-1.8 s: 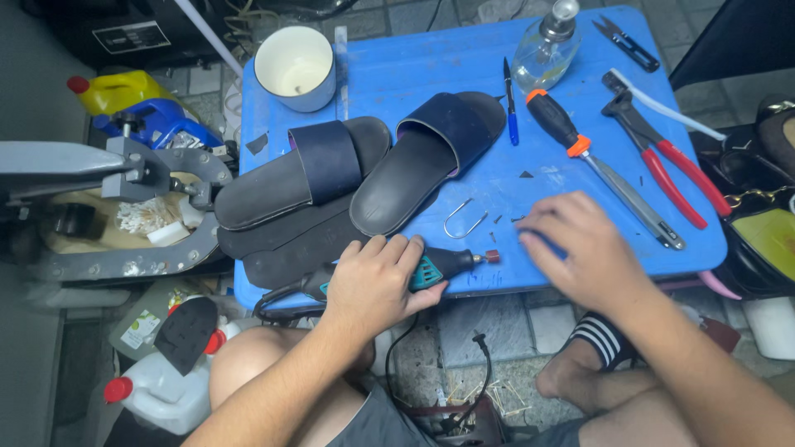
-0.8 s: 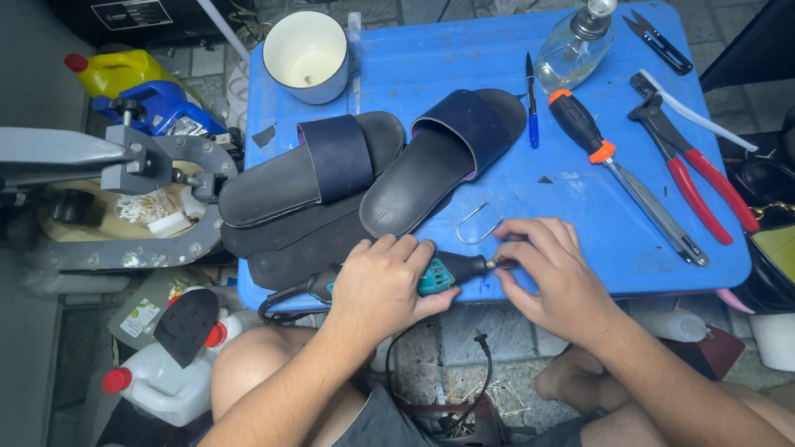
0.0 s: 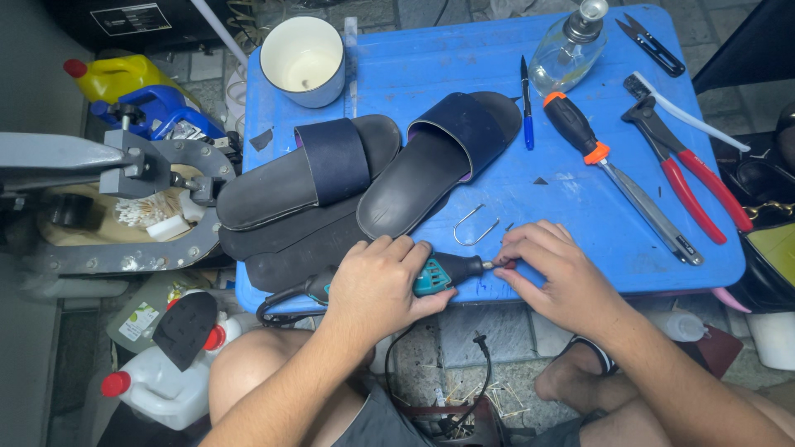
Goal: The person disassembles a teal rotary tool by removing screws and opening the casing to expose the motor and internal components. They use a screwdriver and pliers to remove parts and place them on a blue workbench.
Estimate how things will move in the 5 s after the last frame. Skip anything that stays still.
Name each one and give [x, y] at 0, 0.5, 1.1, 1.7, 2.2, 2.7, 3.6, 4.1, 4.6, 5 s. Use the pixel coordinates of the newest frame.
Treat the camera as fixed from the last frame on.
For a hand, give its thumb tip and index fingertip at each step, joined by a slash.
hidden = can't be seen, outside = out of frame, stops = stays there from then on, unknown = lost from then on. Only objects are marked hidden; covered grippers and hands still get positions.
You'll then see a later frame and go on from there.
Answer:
red sanding bit with metal collet: [503, 263] [493, 266] [495, 266] [488, 268] [481, 270] [483, 268] [495, 263] stops
right hand: [501, 277]/[502, 259] [494, 277]/[492, 261] [488, 279]/[481, 255] [490, 277]/[482, 262] [479, 281]/[481, 268] [485, 278]/[483, 269] [488, 274]/[488, 255] stops

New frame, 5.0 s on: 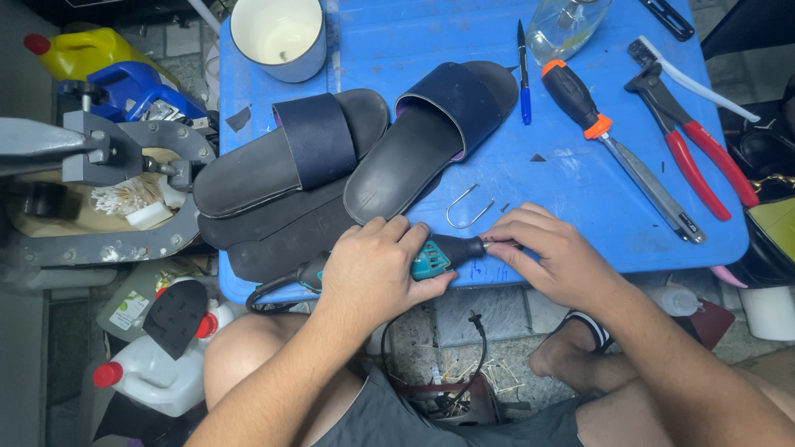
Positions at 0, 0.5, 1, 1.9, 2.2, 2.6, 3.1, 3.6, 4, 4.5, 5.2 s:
teal rotary tool: [390, 262] [391, 260] [391, 262] [388, 265] [386, 264] [382, 266] [381, 265] [380, 266] [381, 266] [383, 271] [508, 379]
red sanding bit with metal collet: [498, 245] [539, 208] [526, 208] [544, 204] stops
black nose cap: [476, 247] [476, 247] [476, 247] [475, 250] [475, 251] [475, 250] [477, 251] [477, 248] [483, 246] [517, 210] [508, 214]
left hand: [451, 281]/[418, 237] [452, 279]/[421, 237] [451, 283]/[418, 239] [449, 287]/[418, 240] [446, 288]/[414, 242] [442, 291]/[410, 245] [440, 289]/[409, 244] [439, 288]/[408, 243] [437, 289]/[408, 240] [447, 291]/[418, 227] [483, 353]/[525, 315]
right hand: [496, 257]/[489, 240] [528, 218]/[537, 202] [522, 228]/[523, 203] [478, 275]/[477, 250] [485, 285]/[475, 260] [476, 276]/[474, 249] [466, 270]/[465, 243] [466, 273]/[458, 239] [474, 266]/[459, 236] [519, 237]/[506, 200] [514, 416]/[529, 324]

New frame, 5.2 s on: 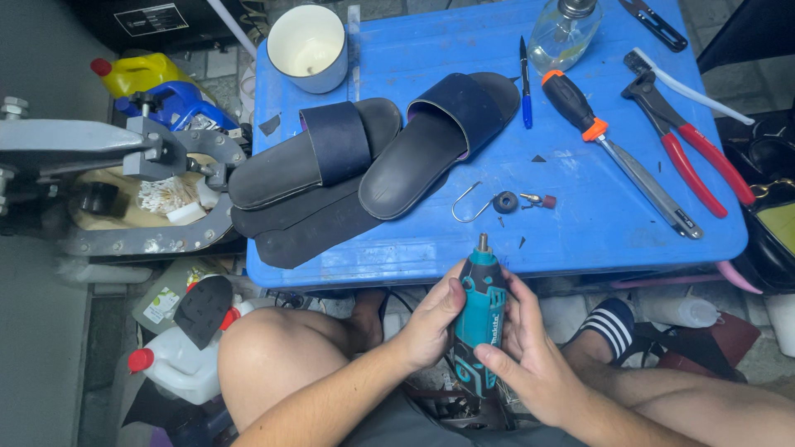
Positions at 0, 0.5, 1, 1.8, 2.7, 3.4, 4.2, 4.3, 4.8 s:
teal rotary tool: [479, 317] [488, 312] [486, 324] [480, 382] [491, 371] [488, 360] [481, 350] [480, 346] [488, 410]
left hand: [452, 282]/[497, 264] [491, 307]/[490, 258] [480, 311]/[478, 278] [473, 363]/[471, 325] [473, 375]/[472, 324] [469, 363]/[469, 310] [459, 356]/[453, 303] [457, 352]/[451, 300] outside/[418, 368]
right hand: [485, 350]/[504, 276] [488, 335]/[486, 309] [497, 338]/[479, 312] [486, 387]/[480, 359] [498, 391]/[498, 345] [494, 380]/[497, 333] [479, 374]/[480, 326] [477, 369]/[478, 325] outside/[485, 370]

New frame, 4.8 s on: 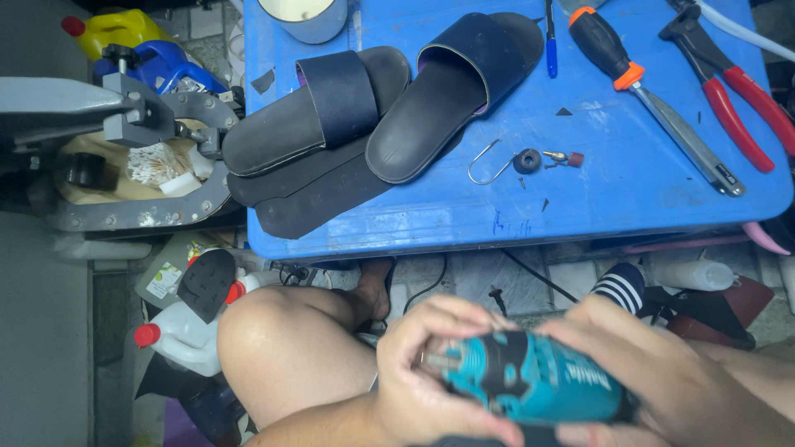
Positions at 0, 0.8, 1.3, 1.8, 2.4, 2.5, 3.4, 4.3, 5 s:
teal rotary tool: [553, 382] [522, 321] [507, 289] [525, 267] [491, 237] [493, 235] [499, 226] [472, 246] [473, 223]
left hand: [497, 432]/[473, 338] [415, 444]/[406, 363] [450, 277]/[437, 259] [464, 260]/[451, 249] [401, 226]/[404, 211] [402, 226]/[407, 208] [416, 224]/[423, 198] [447, 256]/[436, 206] [426, 214]/[450, 212]
right hand: [568, 429]/[539, 339] [513, 408]/[474, 326] [509, 326]/[488, 282] [528, 298]/[508, 253] [577, 282]/[547, 223] [583, 280]/[548, 218] [595, 266]/[584, 205] [596, 270]/[585, 238] [595, 251]/[592, 228]

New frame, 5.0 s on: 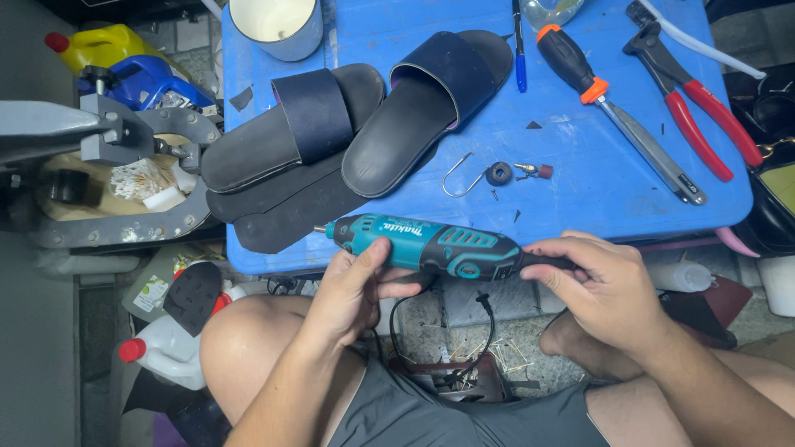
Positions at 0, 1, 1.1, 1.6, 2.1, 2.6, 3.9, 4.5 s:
teal rotary tool: [425, 247] [436, 231] [436, 228] [450, 234] [439, 226] [437, 230] [424, 223] [428, 222]
black and orange screwdriver: [588, 83] [588, 83] [588, 83] [588, 83] [588, 83] [588, 83] [586, 83] [680, 55]
left hand: [380, 241]/[406, 236] [441, 275]/[433, 210] [444, 263]/[447, 198] [472, 263]/[464, 213] [455, 260]/[454, 193] [459, 241]/[455, 208] [447, 255]/[448, 186] [459, 252]/[451, 185]
right hand: [536, 271]/[534, 249] [541, 247]/[531, 237] [542, 243]/[534, 248] [571, 219]/[562, 219] [546, 235]/[547, 209] [511, 254]/[506, 206] [566, 104]/[583, 72] [669, 45]/outside

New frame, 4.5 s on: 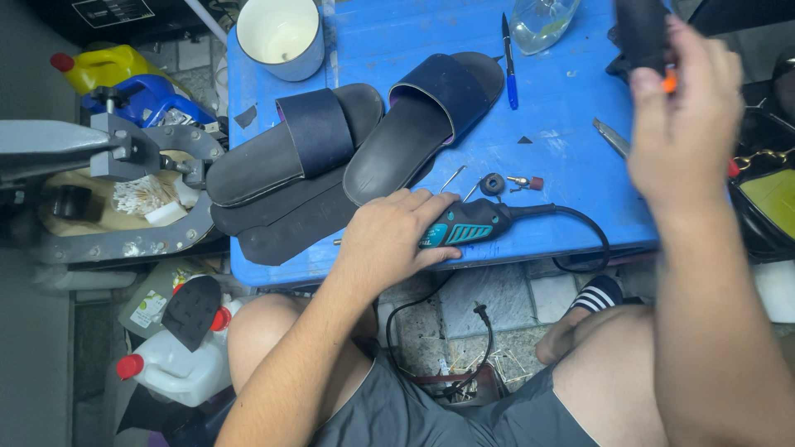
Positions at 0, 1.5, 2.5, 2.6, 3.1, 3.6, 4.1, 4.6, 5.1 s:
teal rotary tool: [430, 230] [430, 268] [429, 284] [426, 285] [414, 278] [413, 272] [421, 260] [415, 260] [415, 255]
black and orange screwdriver: [658, 75] [606, 394] [574, 406] [570, 407] [563, 387] [559, 374] [566, 363] [554, 361] [557, 354]
left hand: [458, 258]/[451, 195] [487, 294]/[462, 239] [494, 301]/[463, 247] [494, 300]/[462, 246] [479, 292]/[453, 240] [470, 286]/[439, 233] [476, 274]/[448, 228] [468, 273]/[449, 223] [468, 270]/[447, 223]
right hand: [642, 70]/[665, 23] outside/[678, 432] outside/[589, 428] outside/[587, 417] [559, 428]/[552, 366] [580, 429]/[552, 362] [560, 394]/[560, 343] [571, 382]/[539, 347] [560, 380]/[569, 332]

